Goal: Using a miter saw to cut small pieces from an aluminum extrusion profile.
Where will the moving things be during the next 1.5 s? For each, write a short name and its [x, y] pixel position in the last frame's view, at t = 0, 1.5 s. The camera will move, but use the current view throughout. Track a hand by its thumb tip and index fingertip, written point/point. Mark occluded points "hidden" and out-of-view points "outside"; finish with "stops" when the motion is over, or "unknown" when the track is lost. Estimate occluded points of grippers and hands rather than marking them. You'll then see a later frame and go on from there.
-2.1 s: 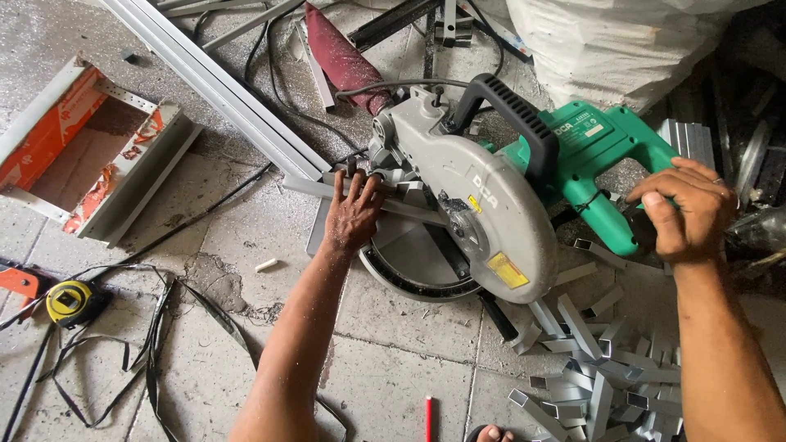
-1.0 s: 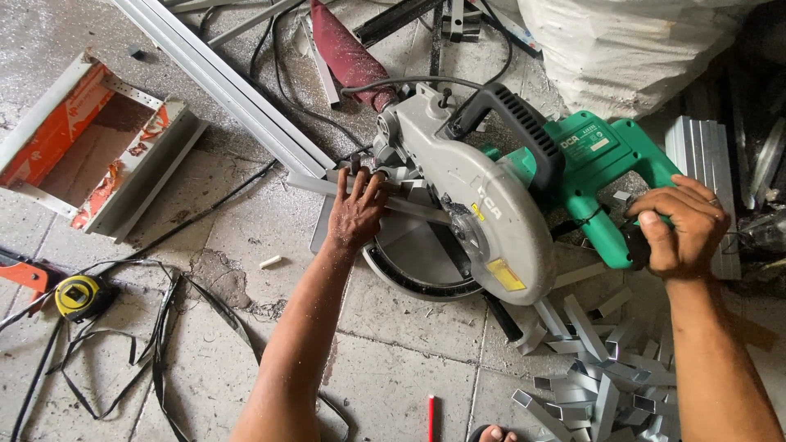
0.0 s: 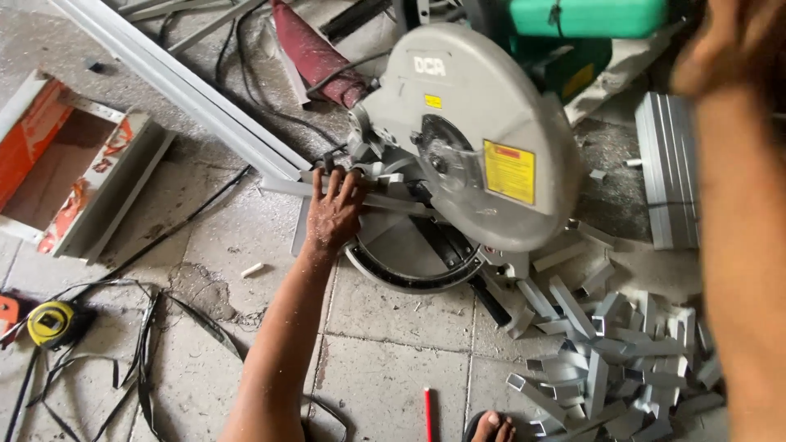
green and grey miter saw head: [491, 117] [474, 116]
right hand: [766, 1]/[754, 19] [594, 304]/[601, 295]

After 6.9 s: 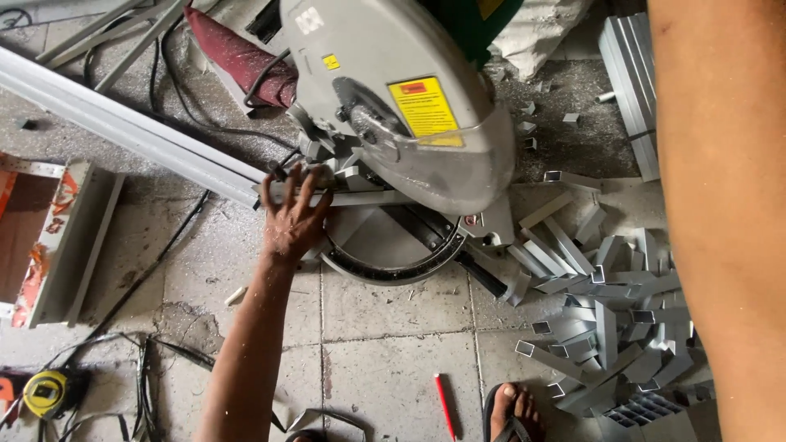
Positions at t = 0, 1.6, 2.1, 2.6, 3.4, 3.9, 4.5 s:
green and grey miter saw head: hidden hidden hidden [437, 101] [442, 146] [442, 149] [442, 152]

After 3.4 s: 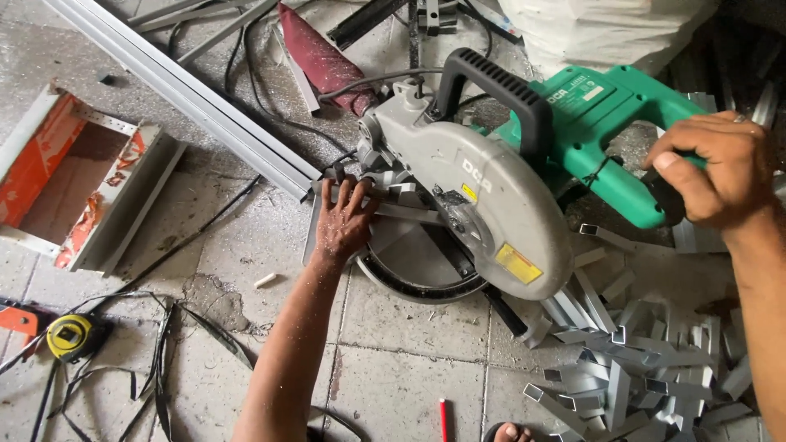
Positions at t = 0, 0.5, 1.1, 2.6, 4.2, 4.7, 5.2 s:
green and grey miter saw head: [510, 184] [510, 187] [508, 190] [503, 198] [516, 146] [509, 166] [491, 102]
right hand: [661, 157]/[650, 165] [659, 164]/[648, 174] [654, 170]/[646, 179] [643, 192]/[633, 194] [505, 383]/[504, 375] [692, 163]/[756, 92] [664, 74]/[663, 66]

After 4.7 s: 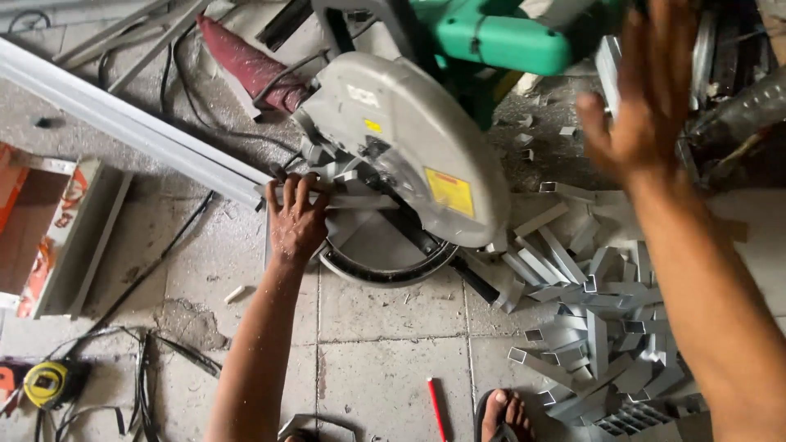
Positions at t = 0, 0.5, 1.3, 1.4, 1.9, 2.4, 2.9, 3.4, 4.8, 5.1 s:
green and grey miter saw head: [424, 135] [401, 75] [405, 90] stops
aluminum square tube length: [334, 200] [335, 200] [334, 201] [334, 202] [332, 202] [334, 205] [340, 220] [340, 202] stops
short mitered aluminum piece: hidden [457, 221] [449, 223] [448, 224] [521, 310] [528, 309] stops
left hand: [314, 214]/[332, 188] [330, 218]/[325, 206] [329, 220]/[324, 206] [329, 219]/[324, 206] [333, 215]/[326, 204] [332, 237]/[322, 203] [316, 232]/[326, 218] [334, 219]/[337, 197] [347, 216]/[336, 199] [347, 213]/[338, 199]
right hand: [587, 100]/[630, 18] [556, 18]/[558, 11] [466, 238]/[466, 213] [459, 239]/[457, 217] [522, 325]/[521, 306] [464, 427]/[467, 434] [462, 422]/[465, 428] [460, 420]/[466, 428] [457, 416]/[460, 422] [458, 416]/[459, 421]

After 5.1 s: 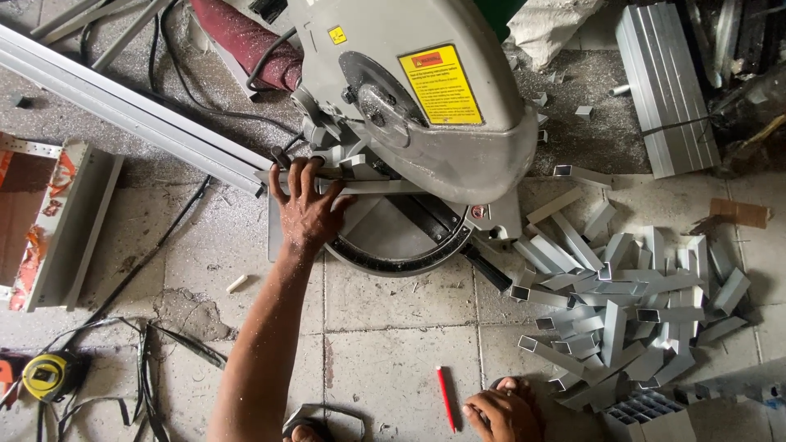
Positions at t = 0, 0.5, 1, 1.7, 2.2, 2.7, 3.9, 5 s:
green and grey miter saw head: [426, 68] [426, 68] [426, 68] [430, 58] [437, 91] [446, 132] [435, 141] [430, 154]
right hand: [467, 405]/[469, 409] [477, 408]/[479, 412] [641, 339]/[635, 316] [509, 384]/[513, 379] unknown

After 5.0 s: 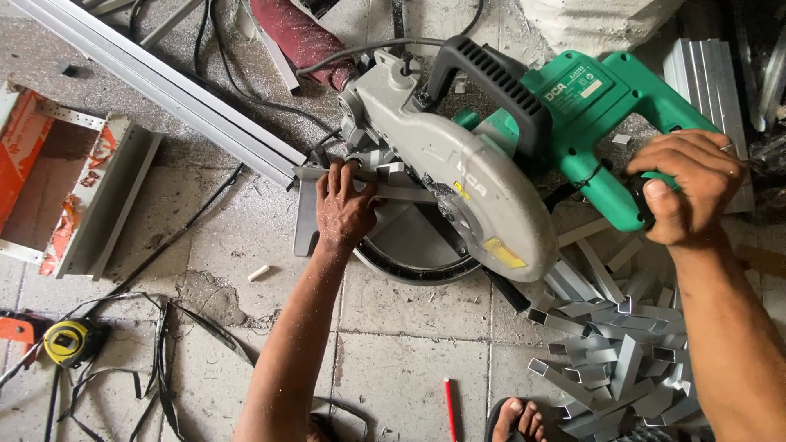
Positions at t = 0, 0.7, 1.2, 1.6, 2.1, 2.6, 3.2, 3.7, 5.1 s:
green and grey miter saw head: [497, 184] [516, 143] [509, 114] [495, 101] stops
aluminum square tube length: [377, 190] [376, 189] [374, 187] [373, 187] [371, 187] [367, 186] [309, 210] hidden [372, 187]
short mitered aluminum piece: hidden hidden hidden [508, 243] [540, 246] [681, 313] hidden hidden hidden
left hand: [375, 200]/[376, 185] [373, 198]/[379, 180] [381, 202]/[373, 193] [385, 201]/[370, 196] [384, 203]/[370, 194] [379, 209]/[377, 195] [324, 218]/[300, 208] [367, 232]/[372, 223] [389, 201]/[371, 151]
right hand: [658, 181]/[631, 173] [715, 42]/[670, 72] [782, 56]/outside [509, 243]/[516, 235] [540, 257]/[539, 239] [665, 300]/[669, 298] [501, 410]/[495, 407] [556, 230]/[604, 209] [492, 422]/[491, 432]

